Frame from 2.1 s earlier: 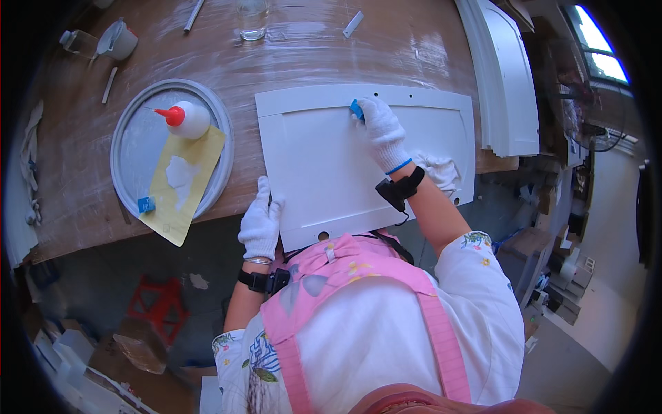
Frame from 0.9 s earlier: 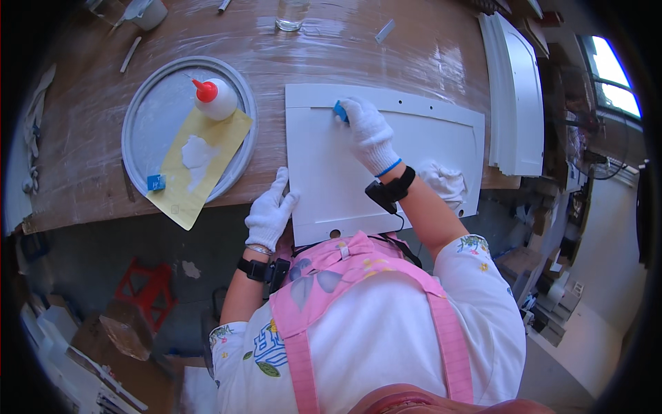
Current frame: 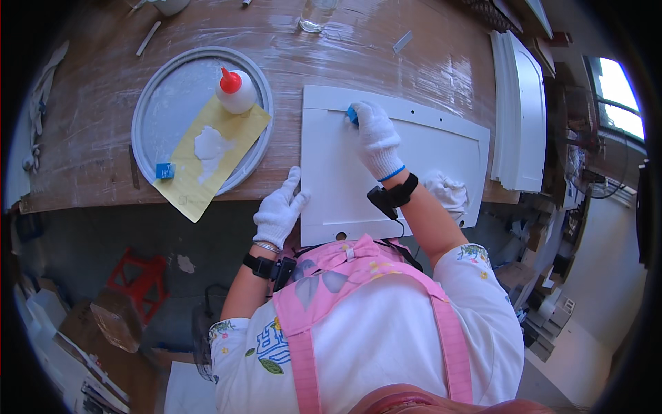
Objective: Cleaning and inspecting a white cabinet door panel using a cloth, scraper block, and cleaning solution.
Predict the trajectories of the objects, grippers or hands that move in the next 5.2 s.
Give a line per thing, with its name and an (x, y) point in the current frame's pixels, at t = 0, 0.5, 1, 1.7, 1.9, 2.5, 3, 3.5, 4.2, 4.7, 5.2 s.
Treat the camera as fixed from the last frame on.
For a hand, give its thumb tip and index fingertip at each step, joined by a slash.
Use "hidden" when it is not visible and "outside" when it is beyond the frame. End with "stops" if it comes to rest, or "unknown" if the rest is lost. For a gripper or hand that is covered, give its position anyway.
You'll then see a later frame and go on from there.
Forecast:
long blue scraper block: (353, 115) (334, 115) (350, 116) (422, 128) (391, 125) (248, 132) (246, 125) stops
white cleaning cloth: (447, 194) (447, 194) (447, 194) (447, 194) (447, 194) (447, 194) (447, 194) (441, 201) (359, 116) (442, 134) (438, 126)
left hand: (306, 194)/(293, 170) (306, 195)/(292, 168) (305, 195)/(292, 170) (298, 194)/(284, 171) (300, 193)/(286, 170) (302, 209)/(295, 185) (300, 209)/(292, 186) (302, 198)/(282, 167) (297, 197)/(278, 167) (297, 185)/(281, 163) (290, 170)/(287, 173)
right hand: (350, 120)/(350, 105) (338, 120)/(335, 105) (353, 122)/(353, 108) (415, 129)/(424, 119) (387, 127)/(394, 116) (264, 150)/(249, 143) (269, 142)/(255, 132) (436, 189)/(442, 167) (328, 134)/(321, 109) (410, 136)/(412, 115) (406, 128)/(409, 107)

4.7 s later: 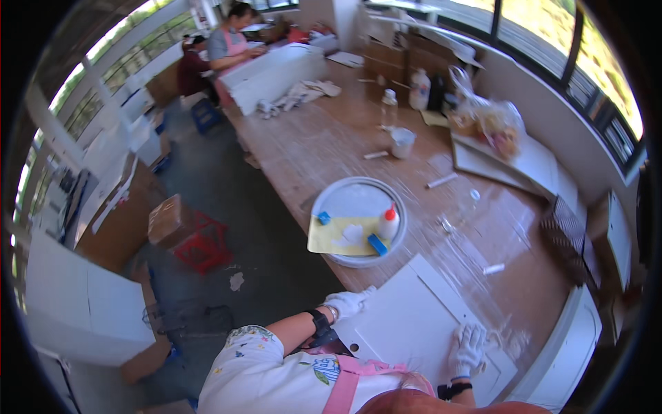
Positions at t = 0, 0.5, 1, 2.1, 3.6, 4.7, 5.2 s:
white cleaning cloth: (478, 347) (480, 340) (477, 342) (478, 342) (475, 346) (489, 376) (490, 376)
left hand: (364, 305)/(368, 288) (369, 292)/(365, 296) (364, 298)/(363, 291) (323, 262)/(308, 249) (362, 340)/(361, 333) (447, 293)/(440, 288) (451, 317)/(447, 312)
right hand: (456, 340)/(468, 326) (458, 332)/(470, 318) (457, 333)/(469, 319) (458, 337)/(470, 322) (453, 335)/(465, 323) (462, 365)/(478, 354) (461, 366)/(477, 355)

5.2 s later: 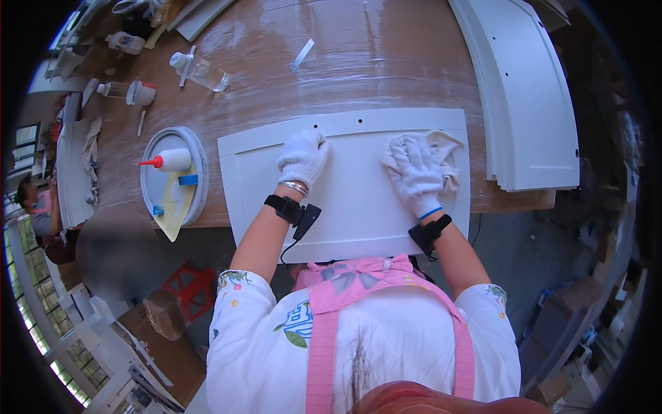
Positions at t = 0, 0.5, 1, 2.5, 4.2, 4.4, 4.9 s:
white cleaning cloth: (426, 158) (416, 156) (273, 155) (344, 155) (325, 168) (275, 228) (403, 224)
left hand: (319, 141)/(313, 139) (250, 220)/(227, 207) (257, 225)/(236, 207) (247, 223)/(226, 207) (257, 254)/(250, 246) (248, 252)/(251, 244) (229, 242)/(235, 235)
right hand: (390, 168)/(395, 143) (378, 156)/(384, 131) (251, 177)/(241, 160) (313, 183)/(305, 152) (319, 180)/(308, 143) (278, 244)/(258, 234) (383, 218)/(381, 203)

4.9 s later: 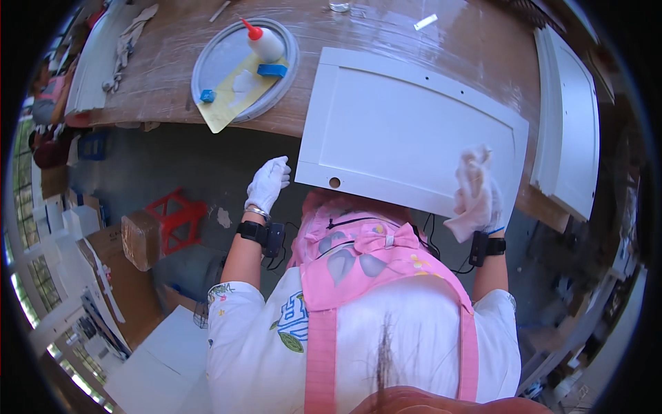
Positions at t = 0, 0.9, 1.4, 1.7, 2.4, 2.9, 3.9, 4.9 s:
white cabinet door panel: (414, 135) (426, 151) (420, 142) (437, 127) (432, 153) (422, 146) (422, 137) (421, 139)
white cleaning cloth: (472, 195) (525, 228) (527, 170) (570, 208) (517, 258) (493, 242) (356, 191) (385, 158)
left hand: (280, 161)/(284, 159) (302, 145)/(295, 150) (299, 150)/(293, 150) (301, 144)/(292, 136) (293, 159)/(293, 136) (311, 166)/(316, 156) (317, 167)/(321, 162) (317, 159)/(326, 162)
right hand: (458, 182)/(455, 171) (543, 219)/(539, 203) (545, 157)/(536, 145) (560, 196)/(584, 180) (515, 243)/(538, 237) (511, 233)/(506, 223) (356, 162)/(347, 149) (390, 154)/(396, 132)

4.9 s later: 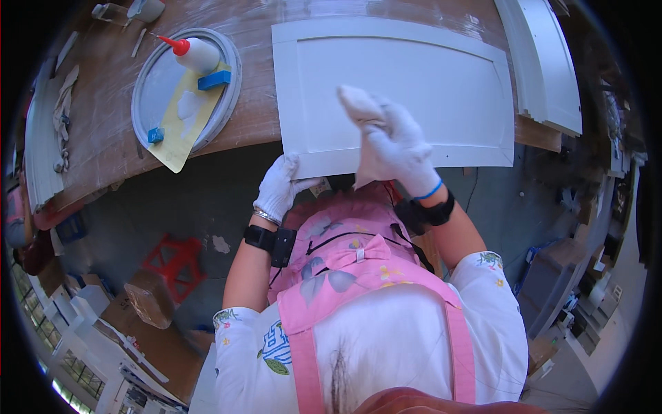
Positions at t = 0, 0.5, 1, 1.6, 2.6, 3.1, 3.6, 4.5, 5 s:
white cabinet door panel: (393, 95) (378, 111) (382, 111) (380, 113) (370, 116) (371, 123) (377, 123) (372, 128) (392, 110)
white cleaning cloth: (367, 129) (447, 135) (302, 153) (348, 147) (432, 158) (465, 134) (456, 132) (467, 134) (319, 187)
left hand: (290, 155)/(301, 154) (292, 168)/(297, 165) (306, 176)/(302, 172) (279, 166)/(284, 158) (241, 166)/(239, 164) (244, 166)/(241, 163) (248, 168)/(242, 165) (254, 170)/(253, 166) (275, 155)/(285, 156)
right hand: (372, 124)/(369, 97) (445, 144)/(452, 124) (313, 176)/(299, 153) (368, 164)/(356, 144) (410, 162)/(413, 140) (462, 150)/(471, 127) (448, 144)/(462, 122) (465, 148)/(473, 126) (333, 198)/(322, 176)

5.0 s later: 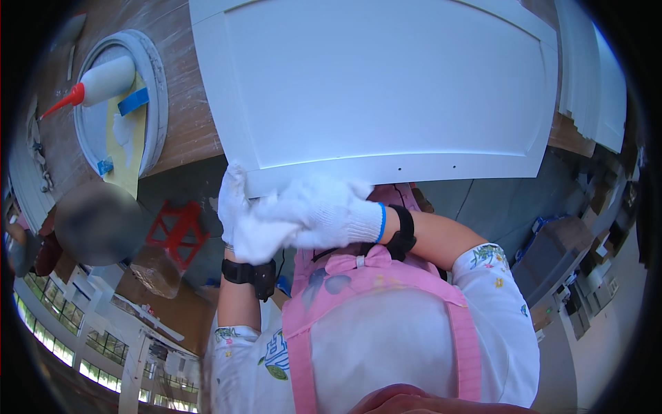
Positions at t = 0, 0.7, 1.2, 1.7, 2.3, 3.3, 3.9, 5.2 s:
white cabinet door panel: (388, 83) (379, 80) (385, 65) (384, 73) (394, 70) stops
white cleaning cloth: (274, 223) (258, 172) (253, 176) (273, 173) (548, 143) hidden hidden (515, 70)
clear bottle of cleaning solution: hidden hidden hidden hidden hidden hidden (146, 48) (261, 1)
left hand: (228, 169)/(246, 158) (212, 181)/(253, 160) (224, 173)/(256, 157) (235, 169)/(253, 157) (223, 168)/(216, 156) unknown
right hand: (293, 232)/(278, 209) (299, 178)/(267, 146) (280, 185)/(255, 152) (294, 185)/(276, 149) (546, 139)/(554, 121) unknown

